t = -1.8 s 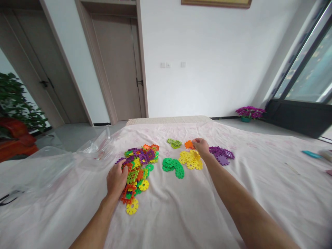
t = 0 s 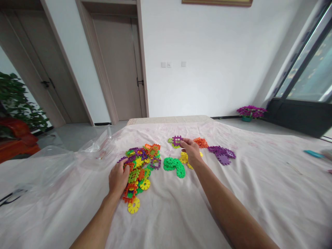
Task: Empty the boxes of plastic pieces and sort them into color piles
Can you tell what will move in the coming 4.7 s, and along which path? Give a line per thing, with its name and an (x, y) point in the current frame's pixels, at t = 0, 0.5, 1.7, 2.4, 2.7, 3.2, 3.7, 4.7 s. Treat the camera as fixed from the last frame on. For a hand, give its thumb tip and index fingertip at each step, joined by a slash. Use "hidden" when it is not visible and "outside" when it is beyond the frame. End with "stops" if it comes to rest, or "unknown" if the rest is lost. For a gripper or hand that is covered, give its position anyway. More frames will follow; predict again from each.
purple square frame piece: (156, 163) (156, 163) (164, 152) hidden hidden hidden hidden hidden
lime green plastic piece: hidden hidden hidden hidden hidden (151, 167) (152, 167) (174, 144)
heap of mixed colorful plastic pieces: (139, 170) (139, 170) (139, 170) (139, 170) (138, 170) (140, 166) (142, 162) (141, 161)
left hand: (127, 165)/(127, 159) (127, 165)/(127, 159) (127, 165)/(127, 159) (128, 164)/(127, 159) (129, 183)/(126, 160) (146, 195)/(139, 166) (145, 167)/(141, 153) (145, 170)/(142, 157)
right hand: (181, 142)/(181, 141) (219, 145)/(224, 143) (168, 153)/(168, 153) unknown

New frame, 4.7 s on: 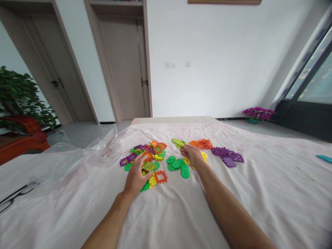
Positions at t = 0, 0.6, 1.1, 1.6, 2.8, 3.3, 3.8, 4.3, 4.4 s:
orange square frame piece: (161, 177) (161, 177) (163, 176) (192, 141) hidden hidden hidden hidden hidden
lime green perforated piece: (149, 167) (149, 167) (149, 167) (149, 167) (154, 164) (185, 145) (182, 143) hidden hidden
left hand: (150, 170)/(147, 156) (134, 163)/(133, 156) (135, 165)/(133, 158) (135, 165)/(134, 158) (136, 166)/(138, 159) stops
right hand: (182, 148)/(183, 147) (170, 156)/(168, 153) (163, 175)/(163, 170) (196, 144)/(198, 143) (159, 166)/(156, 166) (190, 146)/(188, 145) (188, 147)/(188, 146) (166, 165)/(161, 163) (161, 170)/(154, 166)

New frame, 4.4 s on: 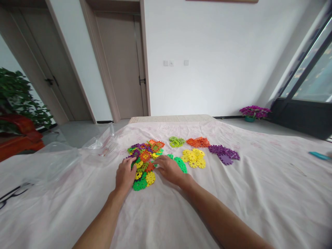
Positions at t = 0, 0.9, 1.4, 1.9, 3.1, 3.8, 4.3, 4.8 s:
solid orange square piece: (150, 167) (176, 145) (191, 141) hidden hidden hidden hidden hidden
green snowflake disc: hidden (153, 165) (153, 165) (154, 164) (168, 159) hidden hidden hidden
orange gear disc: (145, 156) (145, 156) (145, 156) (145, 156) (145, 156) (150, 161) stops
right hand: (158, 169)/(152, 165) (181, 147)/(181, 151) (193, 144)/(193, 141) (162, 166)/(156, 162) (172, 157)/(168, 156) (155, 170)/(154, 168) (160, 167)/(157, 167) (155, 162)/(152, 162)

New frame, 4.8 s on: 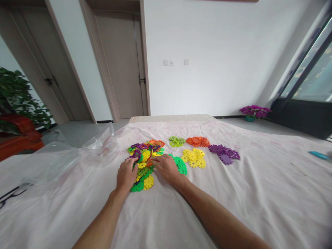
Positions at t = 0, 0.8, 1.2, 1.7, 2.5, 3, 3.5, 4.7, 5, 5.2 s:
orange gear disc: (151, 162) (199, 140) hidden hidden hidden hidden hidden hidden hidden hidden
green snowflake disc: hidden (153, 164) (153, 164) (152, 166) (156, 164) (168, 157) hidden hidden hidden hidden
yellow snowflake disc: (148, 182) (148, 182) (148, 182) (148, 182) (148, 182) (148, 182) (148, 182) (151, 180) (156, 174) (162, 161)
right hand: (155, 161)/(152, 162) (196, 142)/(198, 138) (168, 156)/(162, 155) (154, 170)/(151, 167) (158, 166)/(156, 167) (170, 153)/(168, 151) (148, 178)/(149, 170) (150, 189)/(152, 176) (154, 179)/(157, 174) (162, 163)/(165, 163)

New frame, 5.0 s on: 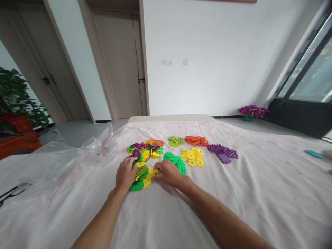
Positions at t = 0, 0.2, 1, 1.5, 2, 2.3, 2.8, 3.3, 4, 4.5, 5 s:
yellow snowflake disc: (155, 173) (161, 160) (183, 154) (183, 152) hidden hidden hidden hidden hidden hidden hidden
yellow snowflake disc: hidden (149, 170) (149, 170) (149, 170) (149, 171) (149, 170) (159, 160) (181, 152) hidden hidden hidden
lime green square window piece: hidden hidden hidden hidden hidden hidden (144, 169) (144, 169) (145, 169) (164, 149) (174, 142)
right hand: (153, 178)/(156, 173) (161, 162)/(164, 163) (185, 163)/(182, 160) (158, 168)/(156, 166) (150, 174)/(150, 169) (151, 175)/(151, 170) (162, 157)/(159, 157) (182, 147)/(179, 146) (148, 170)/(149, 171) (169, 147)/(169, 149) (161, 158)/(156, 155)

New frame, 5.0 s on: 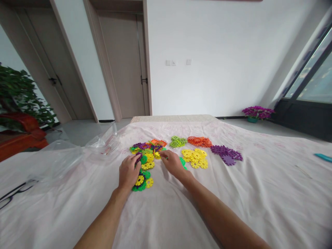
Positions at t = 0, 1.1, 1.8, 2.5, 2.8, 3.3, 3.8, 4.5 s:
yellow plastic piece: (157, 155) (155, 158) (185, 153) hidden hidden hidden hidden hidden
yellow snowflake disc: hidden (156, 165) (156, 165) (159, 160) (183, 151) (184, 152) hidden hidden
left hand: (139, 162)/(141, 155) (139, 163)/(141, 161) (137, 163)/(140, 161) (137, 163)/(140, 161) (137, 163)/(140, 161) (137, 163)/(140, 161) (136, 163)/(140, 161) (136, 198)/(137, 165)
right hand: (164, 158)/(159, 156) (161, 159)/(160, 161) (185, 149)/(183, 149) (159, 164)/(159, 165) (184, 150)/(180, 148) (185, 154)/(183, 152) (190, 150)/(188, 149) (149, 192)/(147, 177)

